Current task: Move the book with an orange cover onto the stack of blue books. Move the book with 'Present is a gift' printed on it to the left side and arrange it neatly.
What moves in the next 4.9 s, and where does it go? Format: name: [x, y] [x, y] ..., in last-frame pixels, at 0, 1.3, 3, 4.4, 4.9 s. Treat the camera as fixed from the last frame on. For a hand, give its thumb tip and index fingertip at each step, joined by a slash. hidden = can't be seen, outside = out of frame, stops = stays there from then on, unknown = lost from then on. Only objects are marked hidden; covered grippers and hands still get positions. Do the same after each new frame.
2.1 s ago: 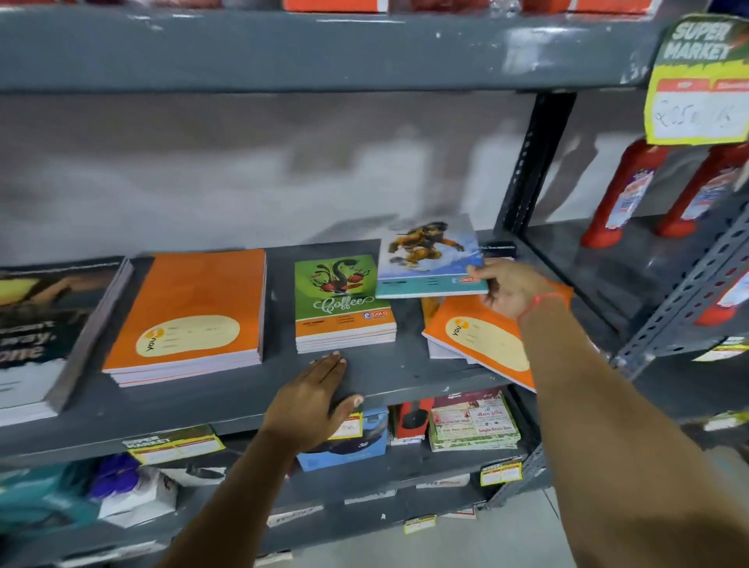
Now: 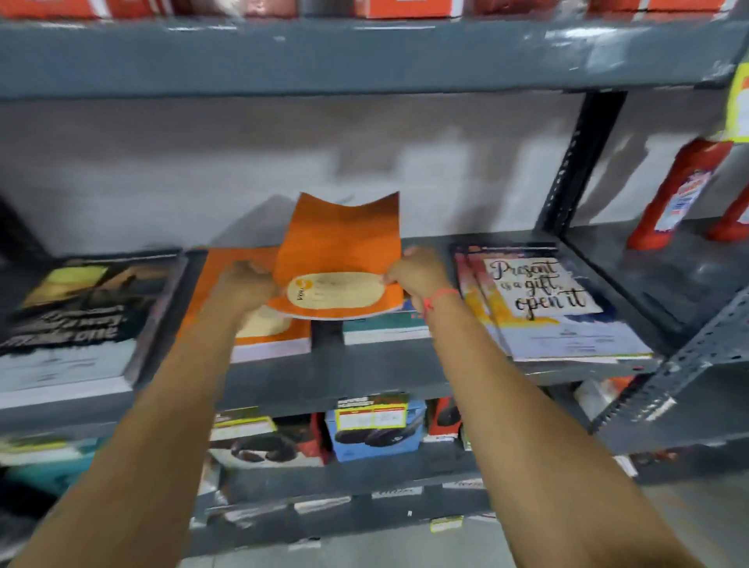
blue notebook with snowboarder cover: [386, 319] [386, 319] [386, 319] [377, 294] [381, 289]
orange notebook: [339, 258] [248, 297] stops
'Present is a gift' notebook: [548, 302] [543, 298] [63, 287] [49, 327] hidden
'Present is a gift' notebook: [474, 299] [474, 299] [474, 299] [474, 299] [523, 298]
left hand: [282, 292]/[261, 284] [485, 321]/[487, 324] [11, 319]/[16, 303] [326, 269]/[337, 263] [491, 335]/[473, 321]
right hand: [387, 280]/[389, 272] [566, 323]/[575, 319] [154, 321]/[156, 308] [403, 279]/[396, 261] [586, 340]/[594, 337]

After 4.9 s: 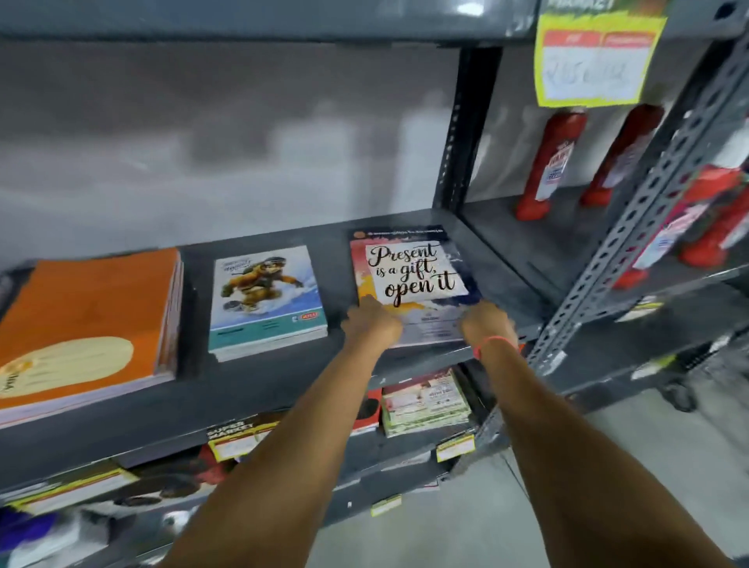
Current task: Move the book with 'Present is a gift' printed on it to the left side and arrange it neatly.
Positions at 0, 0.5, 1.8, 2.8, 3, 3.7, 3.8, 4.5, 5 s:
'Present is a gift' notebook: [412, 283] [423, 286] outside outside outside outside outside outside outside
stack of large dark-covered notebooks: outside outside outside [11, 435] [5, 434] outside outside outside outside
left hand: [384, 326]/[368, 312] [382, 321]/[383, 312] outside outside outside outside outside outside outside
right hand: [475, 318]/[485, 312] [479, 323]/[490, 316] outside outside outside outside outside outside outside

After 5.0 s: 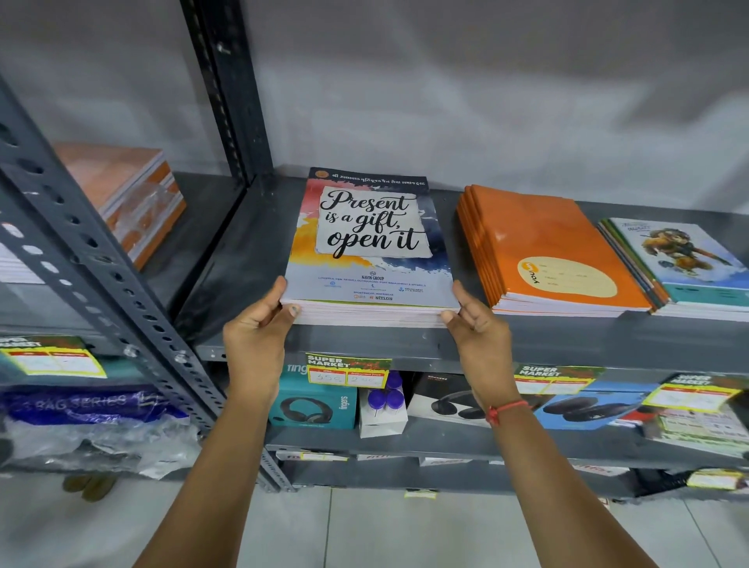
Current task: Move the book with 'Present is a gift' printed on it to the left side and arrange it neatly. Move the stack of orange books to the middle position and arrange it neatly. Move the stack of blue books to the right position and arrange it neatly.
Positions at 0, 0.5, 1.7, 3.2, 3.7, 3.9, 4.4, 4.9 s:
blue notebook with snowboarder cover: [681, 259] [681, 259] [681, 259] [681, 259] [668, 261] [668, 263] [661, 261] [658, 258]
stack of large dark-covered notebooks: [369, 315] [339, 315] stops
stack of orange notebooks: [562, 308] [562, 308] [567, 307] [615, 308] stops
left hand: [293, 311]/[278, 281] [425, 289]/[406, 247] [508, 297]/[490, 274] [634, 291]/[620, 249] [693, 298]/[654, 272] [676, 299]/[647, 275] [670, 301]/[649, 282] [665, 300]/[645, 281]
right hand: [441, 311]/[451, 280] [616, 333]/[605, 319] [617, 303]/[623, 272] [747, 315]/[740, 294] outside/[742, 282] outside/[746, 282] outside outside

